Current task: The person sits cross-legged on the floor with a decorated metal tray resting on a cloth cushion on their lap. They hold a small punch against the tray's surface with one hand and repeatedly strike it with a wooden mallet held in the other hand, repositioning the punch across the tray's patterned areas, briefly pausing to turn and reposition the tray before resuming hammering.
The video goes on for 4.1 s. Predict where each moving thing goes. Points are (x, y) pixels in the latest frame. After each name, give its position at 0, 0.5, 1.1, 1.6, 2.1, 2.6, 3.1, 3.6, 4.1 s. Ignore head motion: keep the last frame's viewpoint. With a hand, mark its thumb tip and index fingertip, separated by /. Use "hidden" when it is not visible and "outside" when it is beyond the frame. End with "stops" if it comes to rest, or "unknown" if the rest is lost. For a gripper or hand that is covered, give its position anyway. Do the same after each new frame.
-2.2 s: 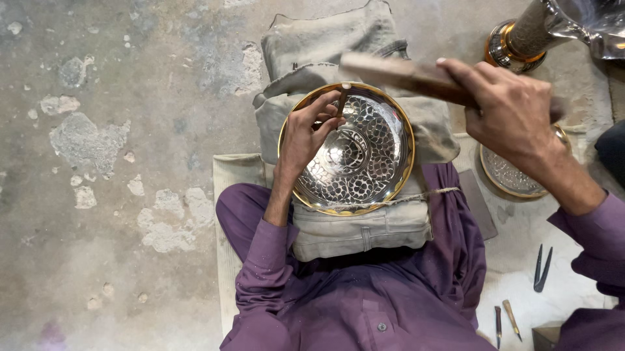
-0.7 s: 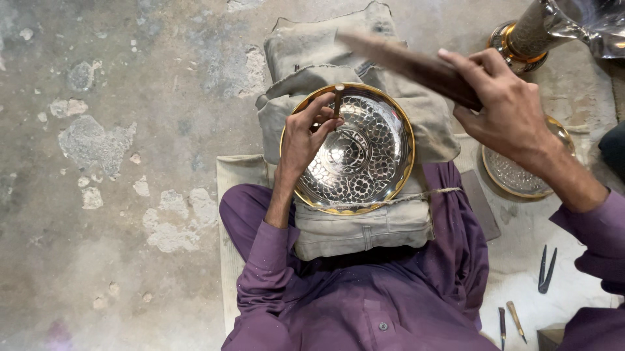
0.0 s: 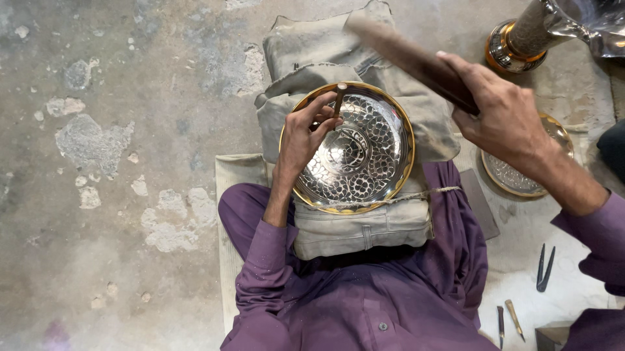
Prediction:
long wooden mallet: (436, 75) (435, 75) (454, 92) (449, 84) (447, 85) (434, 70) (441, 81) (449, 86) (443, 86)
right hand: (458, 107)/(450, 54) (457, 109)/(446, 60) (468, 102)/(439, 67) (455, 90)/(428, 61) (456, 93)/(428, 62) (453, 95)/(444, 45) (452, 86)/(434, 54) (455, 89)/(427, 63) (451, 93)/(435, 71)

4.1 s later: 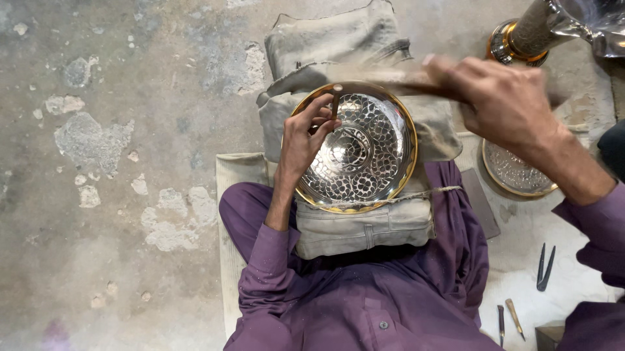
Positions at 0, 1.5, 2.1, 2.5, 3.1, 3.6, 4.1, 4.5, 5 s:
long wooden mallet: (444, 85) (449, 88) (452, 80) (436, 62) (442, 83) (445, 81) (450, 80) (443, 79) (440, 87)
right hand: (452, 93)/(437, 70) (461, 90)/(433, 66) (456, 87)/(433, 56) (454, 86)/(443, 38) (453, 86)/(418, 66) (450, 87)/(423, 66) (463, 89)/(434, 59) (448, 86)/(425, 66) (451, 90)/(418, 67)

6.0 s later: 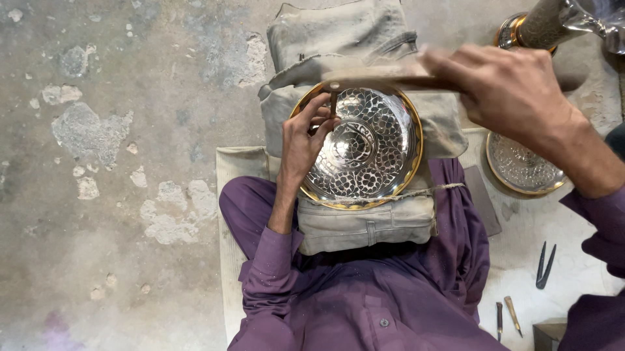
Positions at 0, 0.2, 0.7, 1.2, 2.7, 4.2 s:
long wooden mallet: (452, 80) (445, 55) (441, 65) (445, 80) (449, 82) (453, 77)
right hand: (458, 76)/(426, 57) (454, 85)/(442, 31) (460, 77)/(443, 35) (456, 82)/(424, 54) stops

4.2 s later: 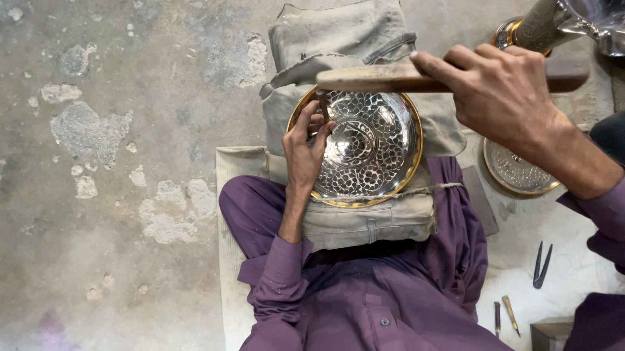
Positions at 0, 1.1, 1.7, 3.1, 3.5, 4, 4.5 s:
long wooden mallet: (451, 78) (424, 63) (447, 72) (446, 75) (442, 73) (444, 77) (450, 82)
small metal punch: (324, 107) (323, 108) (322, 109) (323, 109) (339, 104) stops
left hand: (333, 120)/(324, 99) (332, 122)/(319, 99) (331, 123)/(318, 100) (333, 118)/(321, 95) (343, 121)/(338, 96) stops
right hand: (452, 73)/(419, 55) (448, 87)/(421, 36) (445, 71)/(405, 55) (460, 82)/(427, 47) (462, 95)/(459, 58) (455, 94)/(436, 56) (461, 86)/(429, 60)

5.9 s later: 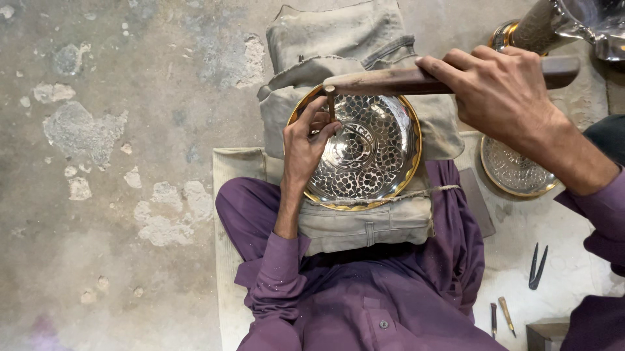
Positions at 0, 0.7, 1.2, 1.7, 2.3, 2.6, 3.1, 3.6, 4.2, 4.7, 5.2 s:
long wooden mallet: (450, 79) (411, 48) (416, 68) (406, 54) (413, 79) (395, 42) (407, 58) (408, 56) (433, 74) (432, 57) (439, 62)
right hand: (454, 76)/(419, 56) (439, 75)/(425, 28) (435, 84)/(407, 44) (427, 74)/(400, 28) (437, 81)/(395, 59) (428, 71)/(410, 22) (435, 69)/(406, 37) (448, 75)/(417, 37) (451, 72)/(412, 55) (444, 57)/(412, 41) (442, 66)/(421, 50)

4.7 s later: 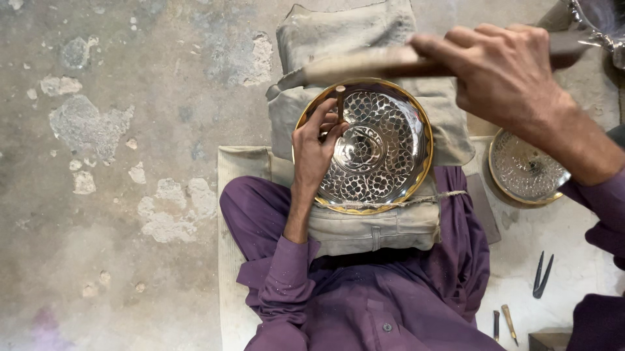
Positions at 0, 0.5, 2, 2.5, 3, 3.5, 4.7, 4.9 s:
long wooden mallet: (444, 60) (451, 66) (452, 74) (431, 64) (418, 42) (441, 56) (454, 64) (439, 57)
right hand: (457, 61)/(424, 44) (454, 70)/(432, 53) (473, 107)/(471, 59) (453, 83)/(434, 40) (451, 74)/(426, 17) (457, 75)/(431, 31) (462, 69)/(431, 47) (457, 74)/(439, 43)

